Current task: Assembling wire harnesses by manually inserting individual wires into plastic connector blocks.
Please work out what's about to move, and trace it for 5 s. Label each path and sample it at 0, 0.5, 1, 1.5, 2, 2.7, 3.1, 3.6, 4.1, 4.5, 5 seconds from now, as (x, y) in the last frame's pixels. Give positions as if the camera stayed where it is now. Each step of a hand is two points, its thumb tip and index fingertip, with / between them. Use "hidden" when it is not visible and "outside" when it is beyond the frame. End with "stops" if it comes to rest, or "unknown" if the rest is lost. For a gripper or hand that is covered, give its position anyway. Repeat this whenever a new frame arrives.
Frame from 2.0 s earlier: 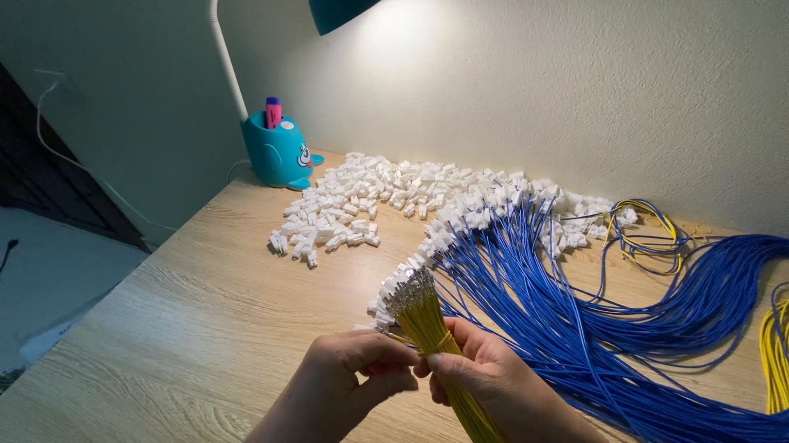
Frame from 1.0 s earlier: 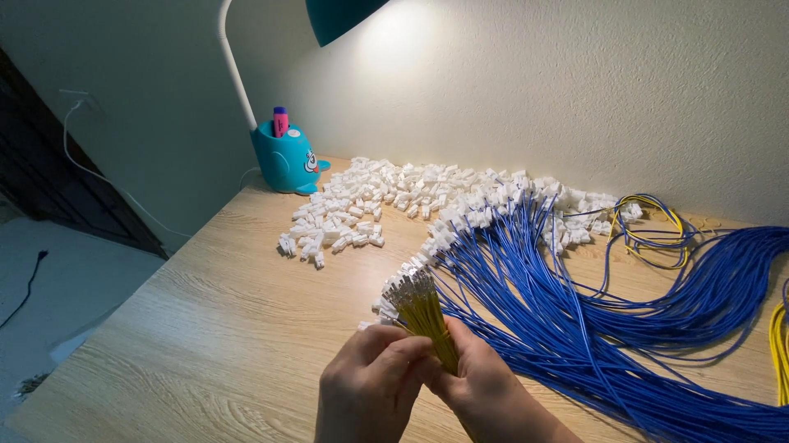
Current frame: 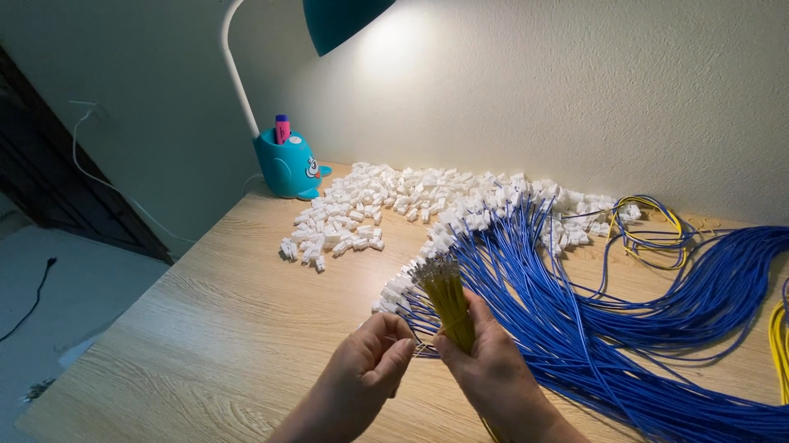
bundle of yellow wires: (454, 315) (426, 330) (469, 333) (467, 297) (476, 314) (510, 285) (510, 286) (488, 294) (477, 305) (444, 324) (492, 307)
thin rubber band: (419, 347) (388, 312) (356, 275) (477, 344) (398, 247) (424, 268) (415, 272) hidden hidden hidden (392, 270)
left hand: (412, 344)/(412, 353) (389, 342)/(419, 299) (290, 271)/(338, 249) (454, 426)/(469, 422) (317, 237)/(388, 226) (334, 249)/(341, 234) (367, 279)/(378, 262) (413, 309)/(411, 298) (460, 305)/(453, 305) (440, 268)/(437, 285) (372, 255)/(370, 269)
right hand: (436, 337)/(441, 292) (430, 341)/(423, 300) (451, 358)/(449, 303) (457, 317)/(466, 267) (466, 331)/(463, 278) (488, 306)/(491, 277) (490, 311)/(491, 265) (468, 321)/(469, 277) (452, 332)/(458, 281) (448, 330)/(449, 288) (465, 328)/(462, 303)

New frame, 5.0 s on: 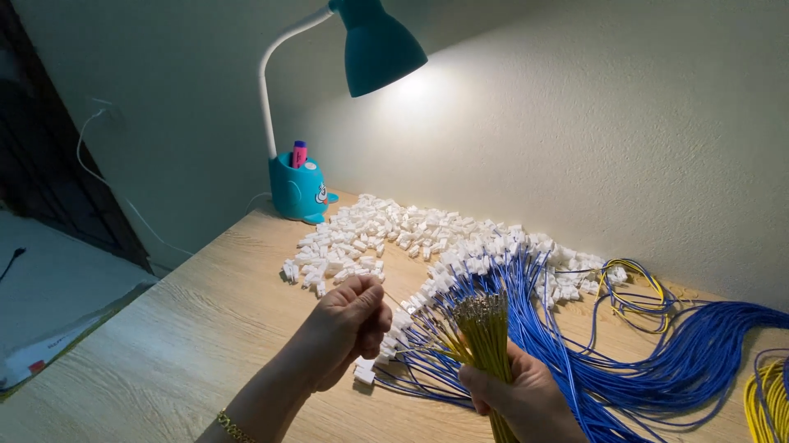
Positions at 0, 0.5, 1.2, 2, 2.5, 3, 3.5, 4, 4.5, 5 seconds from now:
bundle of yellow wires: (489, 352) (499, 359) (497, 364) outside stops
thin rubber band: (399, 305) (429, 365) (404, 362) (335, 402) (343, 406) (335, 407) (342, 403) (343, 397) (370, 391) (367, 391)
yellow wire with metal terminal: hidden (448, 375) (441, 375) (356, 425) (353, 417) (364, 419) (363, 424) (365, 424) (370, 414) (368, 414)
left hand: (381, 288)/(378, 301) (425, 350)/(428, 358) (398, 325)/(401, 343) (336, 402)/(347, 387) (344, 400)/(350, 384) (339, 384)/(345, 377) (345, 393)/(353, 389) (344, 388)/(352, 378) (320, 379)/(330, 379) (349, 389)/(352, 376)
right hand: (462, 371)/(459, 344) (465, 376)/(468, 377) (459, 383)/(467, 380) outside (357, 426)/outside (367, 428)/(370, 429) (362, 431)/(370, 433) (361, 433)/(371, 432) (375, 408)/(381, 413) (372, 408)/(379, 417)

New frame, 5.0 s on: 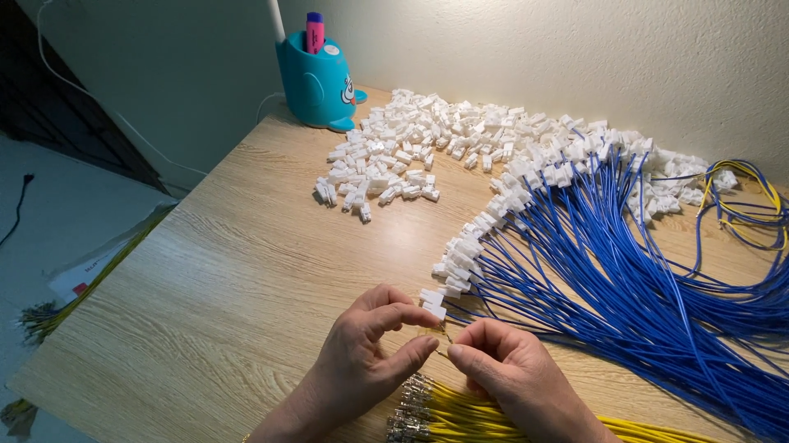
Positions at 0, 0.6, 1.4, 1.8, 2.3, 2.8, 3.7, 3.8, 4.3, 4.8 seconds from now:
thin rubber band: (443, 331) (443, 337) (449, 334) (457, 319) (446, 325) (441, 329) (445, 326) (443, 328) (444, 332) (445, 346)
left hand: (435, 340)/(436, 324) (439, 342)/(434, 342) (447, 341)/(445, 340) (444, 342)/(427, 351) (444, 340)/(441, 319) (443, 340)/(440, 342) (439, 335)/(431, 312) (442, 339)/(432, 291) (445, 345)/(449, 318) (447, 339)/(455, 344)

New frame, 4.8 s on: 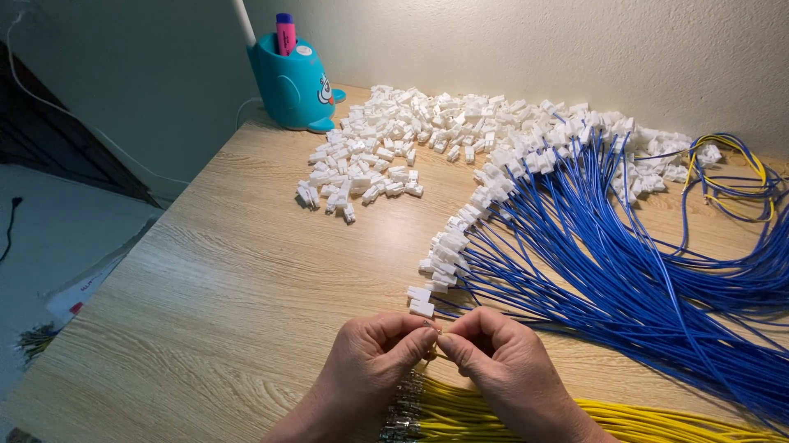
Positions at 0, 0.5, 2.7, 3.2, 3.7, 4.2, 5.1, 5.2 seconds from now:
thin rubber band: (434, 342) (434, 335) (700, 244) hidden hidden hidden hidden hidden
yellow wire with metal terminal: (444, 356) (446, 354) hidden (460, 341) (442, 345) (535, 386) (539, 371) (530, 356)
left hand: (435, 335)/(444, 339) (436, 335)/(438, 320) (429, 311)/(432, 256) (427, 310)/(437, 299) (420, 372)/(418, 357) (450, 391)/(452, 353) (464, 430)/(461, 418) (452, 384)/(452, 376)
right hand: (440, 340)/(449, 347) (442, 337)/(452, 344) (709, 225)/(691, 229) (673, 235)/(661, 212) (448, 354)/(468, 349) (523, 397)/(531, 394) (532, 379)/(525, 375) (533, 371)/(523, 373)

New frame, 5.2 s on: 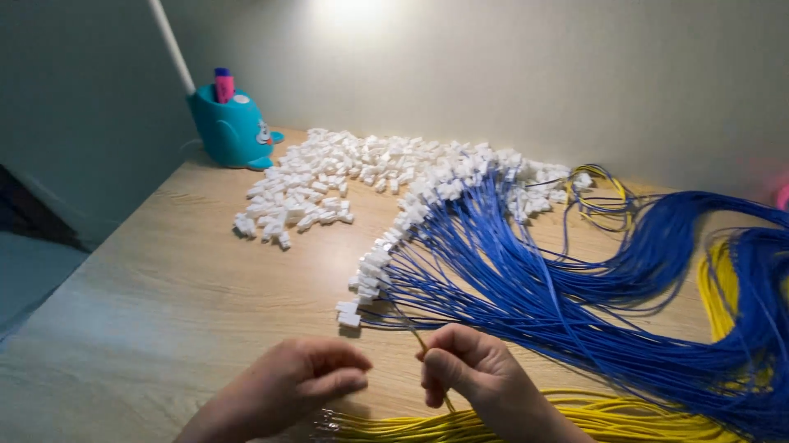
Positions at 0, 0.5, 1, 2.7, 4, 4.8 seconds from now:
bundle of yellow wires: (413, 429) (413, 429) outside hidden hidden (535, 223)
yellow wire with metal terminal: (420, 342) (378, 374) (362, 397) hidden hidden hidden
blue wire with white connector: hidden hidden hidden hidden (473, 168) (347, 321)
left hand: (367, 380)/(370, 375) (357, 343)/(367, 339) (336, 374)/(350, 361) (540, 294)/(508, 311) (487, 206)/(486, 204) (398, 333)/(387, 337)
right hand: (430, 358)/(425, 363) (400, 407)/(386, 383) (447, 439)/(424, 415) unknown

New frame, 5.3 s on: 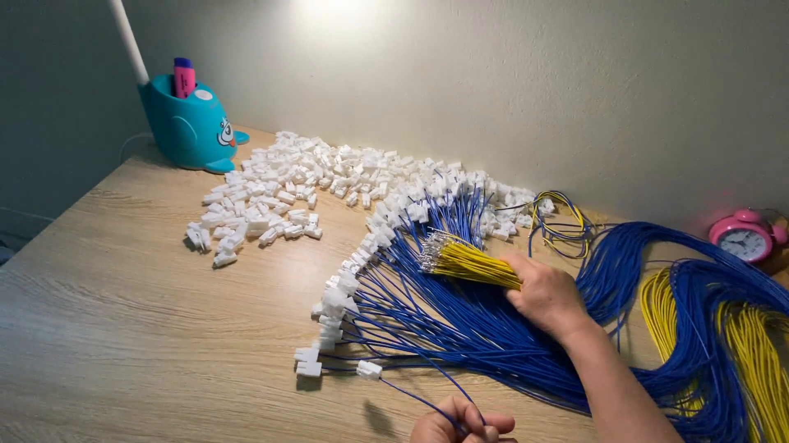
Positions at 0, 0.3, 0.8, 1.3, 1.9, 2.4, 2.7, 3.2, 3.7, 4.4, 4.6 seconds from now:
blue wire with white connector: (432, 406) (430, 401) (419, 399) (363, 383) (384, 383) (395, 410) (392, 407) (392, 411) (398, 414) (393, 411) (391, 411)
second blue wire with white connector: (413, 349) (417, 351) (392, 357) (400, 381) stops
yellow wire with metal terminal: hidden hidden hidden hidden hidden (444, 303) (457, 292) (449, 285) (526, 245) (463, 280) (479, 261)
left hand: (489, 423)/(476, 424) (489, 429)/(474, 427) (482, 438)/(473, 427) (335, 366)/(336, 356) (368, 320)/(385, 326) (372, 369)/(371, 359) (371, 366)/(371, 357) (375, 369)/(379, 361) (374, 367)/(380, 358) (378, 370)/(383, 362) (377, 367)/(381, 354)
right hand: (513, 289)/(500, 255) (510, 283)/(510, 248) (394, 358)/(395, 363) (470, 284)/(469, 278) (473, 261)/(477, 259) (466, 311)/(451, 313) (475, 290)/(476, 288) (455, 290)/(463, 275) (511, 265)/(499, 270) (452, 286)/(471, 298) (472, 269)/(478, 281)

